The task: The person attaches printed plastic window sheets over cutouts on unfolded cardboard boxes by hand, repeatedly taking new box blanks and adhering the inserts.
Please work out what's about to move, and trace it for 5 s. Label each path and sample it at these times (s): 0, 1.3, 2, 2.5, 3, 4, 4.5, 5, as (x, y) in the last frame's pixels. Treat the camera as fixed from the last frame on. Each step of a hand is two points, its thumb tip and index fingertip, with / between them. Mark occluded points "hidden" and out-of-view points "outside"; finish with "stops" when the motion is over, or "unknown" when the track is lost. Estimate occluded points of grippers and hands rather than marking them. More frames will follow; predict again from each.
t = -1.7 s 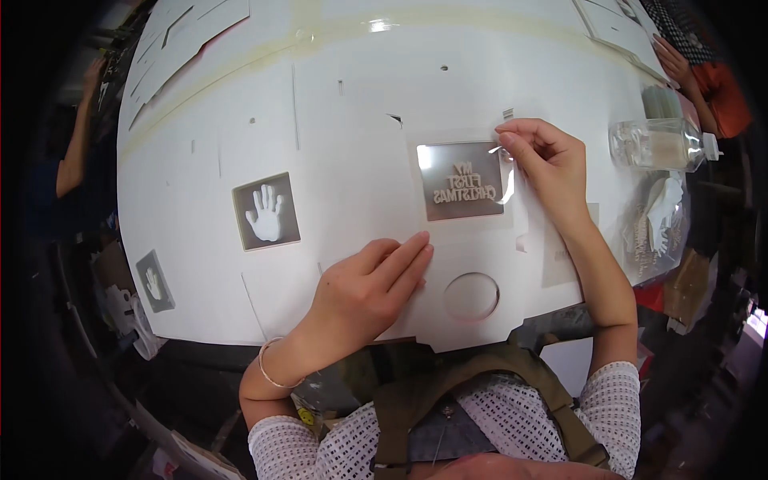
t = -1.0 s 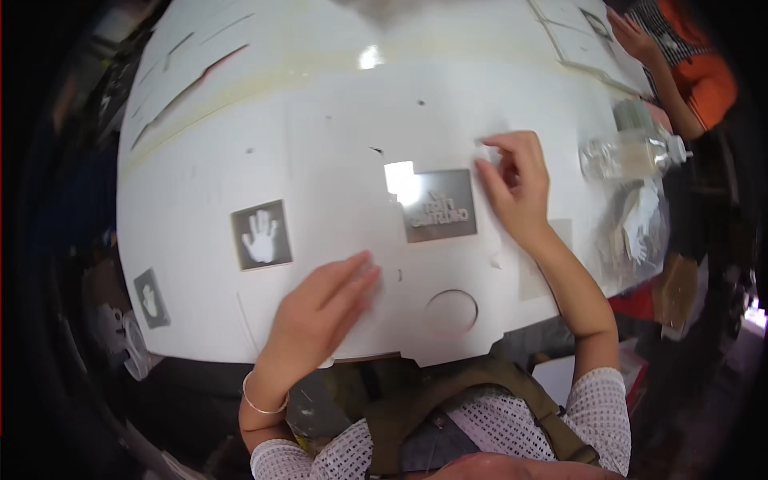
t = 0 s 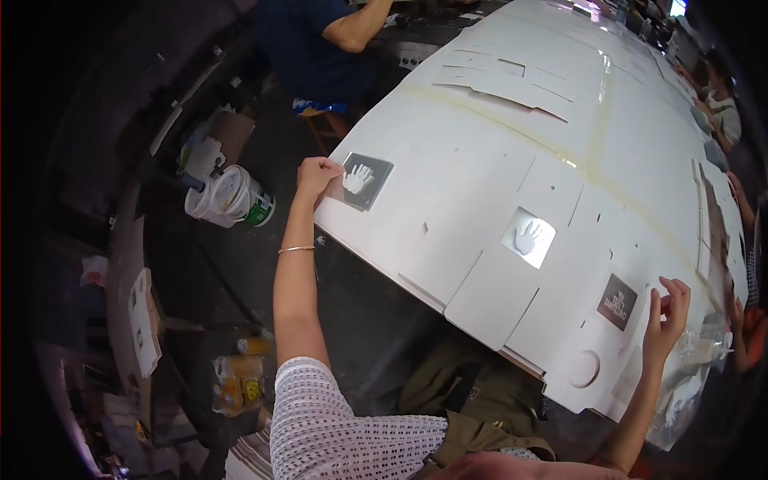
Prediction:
clear handprint window sheet: (358, 179) (531, 231) stops
white cardboard box blank with cutouts: (504, 84) (504, 84) (504, 84) (504, 84) (515, 81) (587, 263) (551, 280) (542, 273)
left hand: (342, 170)/(338, 172) (483, 247)/(493, 235) (486, 255)/(496, 242) (490, 221)/(499, 207) (506, 87)/(510, 89) (454, 174)/(460, 175) (446, 196)/(445, 183) (436, 194)/(431, 185)
right hand: (660, 291)/(666, 279) (564, 230)/(559, 228) (562, 237)/(556, 232) (626, 254)/(625, 237) (660, 294)/(659, 287) (620, 395)/(638, 376) (578, 407)/(613, 386) (626, 400)/(638, 385)

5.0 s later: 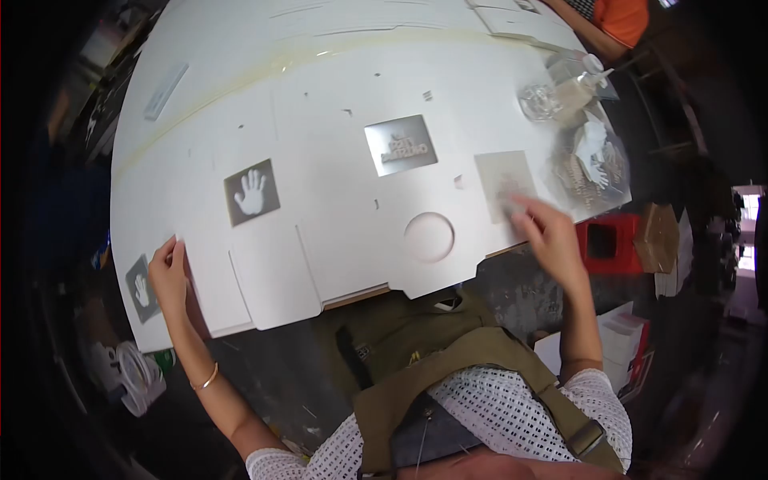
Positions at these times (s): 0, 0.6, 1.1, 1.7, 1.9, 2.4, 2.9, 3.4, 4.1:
clear "My First Christmas" window sheet: (505, 185) (508, 185) (500, 176) (416, 163) (406, 158) (435, 122) (408, 148) (404, 148) (401, 144)
clear "My First Christmas" window sheet: hidden hidden hidden (411, 175) (400, 180) (335, 197) (380, 283) (369, 285) (360, 281)
left hand: (178, 244)/(174, 238) (176, 240)/(175, 225) (410, 219)/(421, 191) (368, 171)/(390, 173) (350, 171)/(377, 177) (294, 196)/(310, 200) (326, 261)/(337, 253) (327, 257)/(339, 245) (330, 250)/(341, 243)
right hand: (517, 221)/(516, 194) (531, 166)/(535, 157) (532, 151)/(527, 146) (451, 137)/(448, 137) (437, 138)/(433, 142) (465, 107)/(461, 110) (437, 131)/(434, 132) (435, 136)/(431, 134) (440, 130)/(436, 111)

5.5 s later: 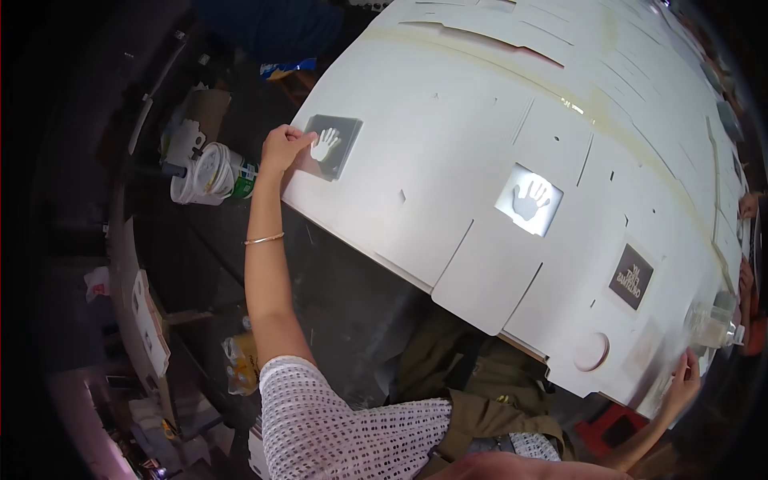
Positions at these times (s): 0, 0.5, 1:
clear "My First Christmas" window sheet: (658, 372) (642, 372) hidden
clear handprint window sheet: (326, 145) (323, 146) (445, 141)
left hand: (314, 134)/(301, 139) (303, 132)/(299, 136) (398, 118)/(403, 114)
right hand: (686, 356)/(689, 348) (673, 318)/(677, 303) (590, 250)/(587, 218)

